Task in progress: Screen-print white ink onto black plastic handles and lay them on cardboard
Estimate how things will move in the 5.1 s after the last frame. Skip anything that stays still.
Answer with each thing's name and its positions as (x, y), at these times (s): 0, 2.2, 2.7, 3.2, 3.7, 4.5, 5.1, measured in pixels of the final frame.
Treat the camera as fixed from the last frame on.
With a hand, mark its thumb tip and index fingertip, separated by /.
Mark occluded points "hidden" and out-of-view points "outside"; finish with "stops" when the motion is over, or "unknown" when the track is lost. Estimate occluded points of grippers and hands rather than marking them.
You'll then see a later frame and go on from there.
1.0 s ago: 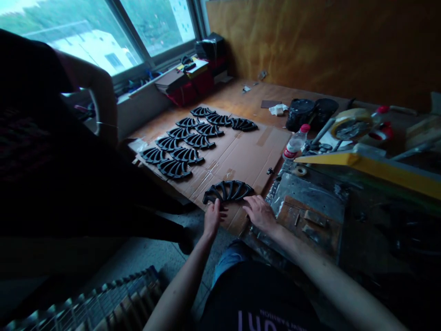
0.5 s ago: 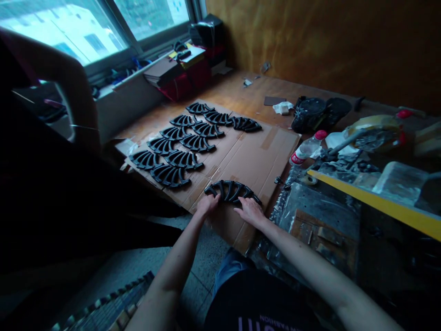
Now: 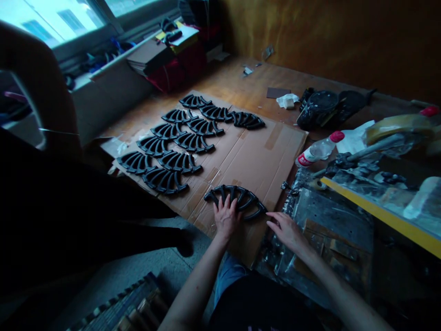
screen-printing frame with yellow edge: (403, 204) (403, 204) (403, 204) (403, 204) (403, 204) (379, 284) (328, 252)
clear squeegee: (429, 202) (429, 202) (429, 202) (429, 202) (429, 202) (429, 202) (371, 309)
bunch of black plastic handles: (232, 197) (235, 136) stops
black plastic handle: hidden hidden (414, 280) (418, 296) (344, 262) hidden hidden
large roll of clear tape: (400, 133) (400, 133) (400, 133) (400, 133) (400, 133) outside outside
left hand: (241, 213)/(236, 201) (240, 209)/(232, 198) (238, 235)/(227, 225) (247, 221)/(243, 210) (255, 210)/(255, 203) (362, 273)/(346, 257) (302, 251)/(292, 232)
right hand: (270, 221)/(265, 216) outside (431, 304)/(422, 281) (437, 308)/(416, 278) (354, 273)/(357, 269) unknown

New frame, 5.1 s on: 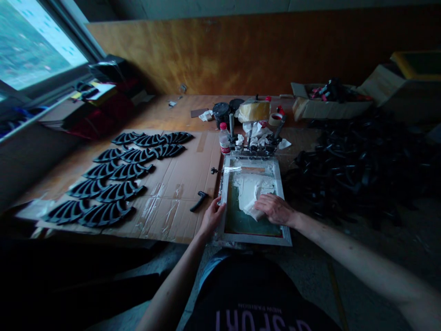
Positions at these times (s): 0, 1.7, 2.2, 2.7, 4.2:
screen-printing frame with yellow edge: (254, 200) (278, 143) (278, 143) (260, 198) (268, 171)
clear squeegee: (255, 210) hidden hidden (255, 164) (255, 164)
black plastic handle: hidden (184, 203) (194, 203) stops
black plastic handle: hidden (289, 189) (252, 201) hidden (189, 203)
left hand: (224, 204)/(222, 198) (191, 203)/(186, 207) (199, 169)/(204, 171) (213, 188)/(222, 189) (205, 161)/(218, 160)
right hand: (262, 206)/(257, 209) (293, 193)/(291, 188) (260, 202)/(250, 198) (288, 182)/(282, 186) (283, 172)/(283, 175)

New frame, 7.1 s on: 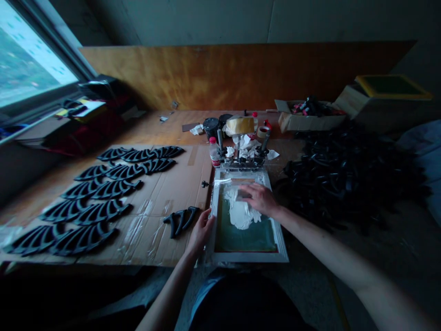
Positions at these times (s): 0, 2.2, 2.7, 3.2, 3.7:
screen-printing frame with yellow edge: (245, 214) (249, 211) (243, 212) (244, 212) (257, 186)
clear squeegee: (243, 193) (242, 175) (240, 213) (241, 223) (240, 165)
left hand: (215, 216)/(212, 211) (198, 201)/(209, 200) (215, 219)/(213, 212) (215, 219)/(214, 214) (188, 179)/(207, 178)

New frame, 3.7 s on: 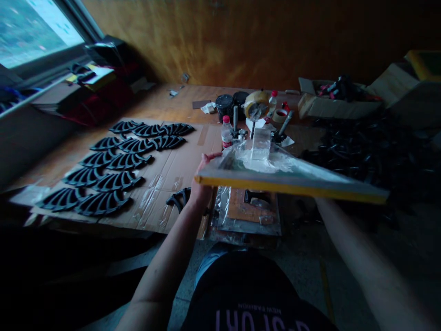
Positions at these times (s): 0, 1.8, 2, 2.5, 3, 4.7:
screen-printing frame with yellow edge: (272, 171) (263, 191) (254, 196) (253, 195) (256, 197) (269, 147)
clear squeegee: (260, 145) (260, 145) (260, 145) (258, 194) (258, 163) (263, 135)
black plastic handle: (197, 194) (197, 194) (197, 194) (197, 194) (197, 194) (189, 187)
black plastic handle: (187, 195) (187, 195) (187, 195) (187, 195) (187, 195) (180, 187)
black plastic handle: (175, 202) (175, 202) (175, 202) (175, 202) (175, 202) (163, 188)
black plastic handle: (256, 197) (256, 197) (256, 197) (256, 197) (256, 197) (157, 190)
left hand: (204, 155)/(221, 157) (211, 176)/(222, 177) (223, 196)/(220, 188) (224, 197)/(222, 191) (216, 187)/(220, 185) unknown

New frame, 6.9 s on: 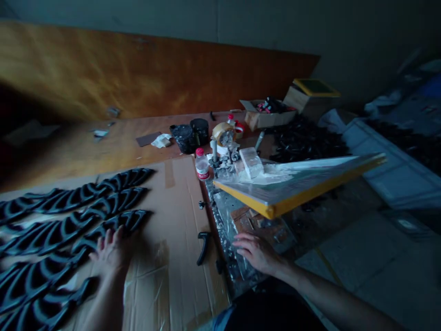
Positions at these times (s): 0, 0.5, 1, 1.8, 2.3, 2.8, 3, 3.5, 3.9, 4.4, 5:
screen-printing frame with yellow edge: (286, 177) (286, 177) (286, 177) (286, 177) (286, 177) (274, 222) (266, 220) (268, 220) (287, 225) (321, 174) (321, 174)
clear squeegee: (252, 163) (252, 163) (252, 163) (252, 163) (252, 163) (252, 163) (257, 195) (269, 221) (257, 192) hidden hidden
black plastic handle: hidden (312, 201) (295, 203) (281, 214) (270, 224) hidden hidden hidden hidden (266, 221) (197, 248)
large roll of clear tape: (224, 137) (224, 137) (224, 137) (224, 137) (224, 137) (234, 130) (241, 134) (241, 134) (248, 132) (268, 143) (268, 143)
right hand: (240, 250)/(232, 247) (317, 202)/(314, 199) (297, 197)/(298, 197) (277, 213)/(272, 209) (260, 226)/(252, 215) (281, 188)/(277, 179) (257, 200)/(253, 192) (272, 221)/(270, 226) (264, 186)/(258, 172) (266, 216)/(268, 215) (278, 193)/(277, 195)

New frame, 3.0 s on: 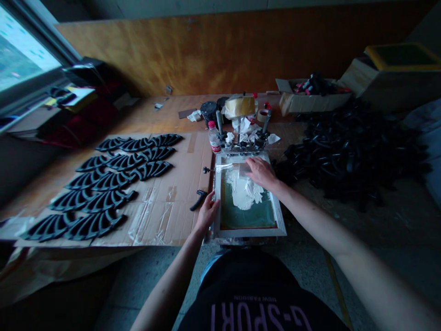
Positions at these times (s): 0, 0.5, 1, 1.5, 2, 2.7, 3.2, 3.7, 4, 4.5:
screen-printing frame with yellow edge: (247, 193) (247, 193) (249, 193) (260, 136) (260, 136) (260, 136) (246, 193) (247, 194) (248, 194) (258, 162)
clear squeegee: (245, 169) (246, 192) (243, 165) hidden hidden hidden (243, 168) (249, 193) (248, 201) (243, 144)
black plastic handle: hidden hidden hidden (247, 194) (183, 190) (191, 200) stops
left hand: (220, 200)/(215, 192) (219, 200)/(216, 194) (209, 190)/(212, 186) (211, 169)/(220, 170) (192, 191)/(191, 199) (191, 146)/(206, 151) (218, 197)/(214, 190) (219, 198)/(218, 195) (219, 198)/(217, 194) (194, 158)/(207, 157)
right hand: (246, 175)/(244, 167) (252, 196)/(249, 199) (251, 161)/(250, 147) (253, 194)/(255, 193) (278, 179)/(279, 182) (246, 195)/(241, 196) (253, 170)/(253, 154) (253, 197)/(251, 200) (249, 200)/(244, 199) (271, 165)/(273, 167)

